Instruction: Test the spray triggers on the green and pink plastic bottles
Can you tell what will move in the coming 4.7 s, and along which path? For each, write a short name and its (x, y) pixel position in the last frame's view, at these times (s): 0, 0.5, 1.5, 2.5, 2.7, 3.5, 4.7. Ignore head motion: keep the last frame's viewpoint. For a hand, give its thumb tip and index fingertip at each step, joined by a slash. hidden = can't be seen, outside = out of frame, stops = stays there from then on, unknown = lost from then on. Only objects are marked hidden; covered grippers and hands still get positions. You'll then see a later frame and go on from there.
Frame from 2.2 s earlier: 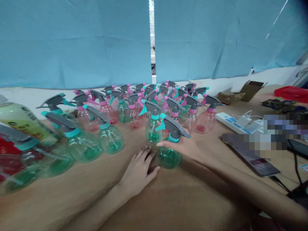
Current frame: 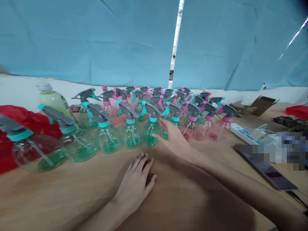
green spray bottle with grey and teal trigger: (174, 121) (174, 121) (196, 151) (204, 153) (204, 149) (193, 142) (193, 143)
left hand: (153, 174)/(153, 162) (153, 173)/(152, 159) (195, 164)/(183, 138) (203, 171)/(194, 144) (186, 170)/(183, 145) (178, 171)/(176, 149) (178, 170)/(176, 150)
right hand: (155, 135)/(158, 119) (176, 109)/(178, 101) (196, 134)/(195, 130) (196, 139)/(193, 132) (193, 135)/(191, 131) (187, 128)/(186, 132) (186, 131)/(181, 125)

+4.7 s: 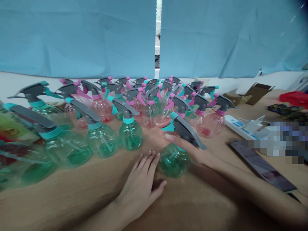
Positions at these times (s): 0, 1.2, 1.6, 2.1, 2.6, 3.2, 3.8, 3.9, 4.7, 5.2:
right hand: (167, 138)/(162, 128) (167, 138)/(166, 134) (167, 138)/(166, 134) (170, 134)/(170, 138) (168, 137)/(167, 136) (168, 137)/(166, 132) (168, 139)/(165, 132) (168, 138)/(165, 133) (170, 138)/(167, 136) (169, 140)/(172, 140)

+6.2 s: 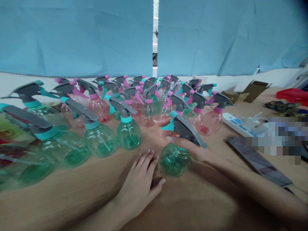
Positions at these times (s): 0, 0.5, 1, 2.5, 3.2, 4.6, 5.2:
right hand: (169, 139)/(161, 124) (169, 139)/(161, 129) (168, 139)/(162, 132) (168, 136)/(171, 138) unknown

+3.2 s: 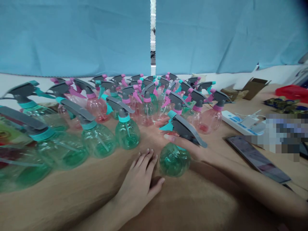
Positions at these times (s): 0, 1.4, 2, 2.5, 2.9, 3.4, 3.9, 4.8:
green spray bottle with grey and teal trigger: hidden (176, 154) (176, 154) (177, 154) (177, 155) (177, 154) (179, 154) (168, 147)
left hand: (162, 179)/(157, 157) (162, 179)/(158, 157) (161, 179)/(157, 157) (162, 179)/(158, 156) (162, 178)/(159, 156) (161, 177)/(157, 156) (161, 176)/(157, 155) (155, 176)/(152, 157)

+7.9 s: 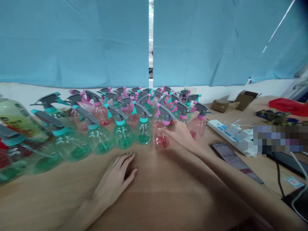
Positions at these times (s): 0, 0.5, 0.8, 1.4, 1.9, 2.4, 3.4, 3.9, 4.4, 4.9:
pink spray bottle with grey and pink trigger: (164, 131) (159, 158) (158, 160) (158, 158) (160, 151) (161, 151) stops
left hand: (135, 168)/(135, 156) (161, 177)/(151, 147) (162, 173)/(156, 147) (160, 177)/(153, 149) (153, 174)/(151, 153) (153, 174)/(151, 154) (153, 173)/(151, 154) (153, 173)/(151, 156) stops
right hand: (160, 128)/(166, 125) (153, 162)/(155, 140) (152, 156)/(153, 134) (147, 140)/(147, 138) (152, 133)/(152, 133) (153, 130)/(156, 137) (155, 134)/(154, 133) stops

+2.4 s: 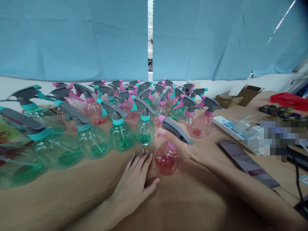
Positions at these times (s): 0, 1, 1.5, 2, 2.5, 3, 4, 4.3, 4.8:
right hand: (160, 130)/(163, 138) (161, 135)/(160, 134) (160, 138)/(160, 133) (161, 136)/(160, 131) (160, 136)/(161, 133) (161, 133)/(162, 136) (161, 135)/(161, 133) stops

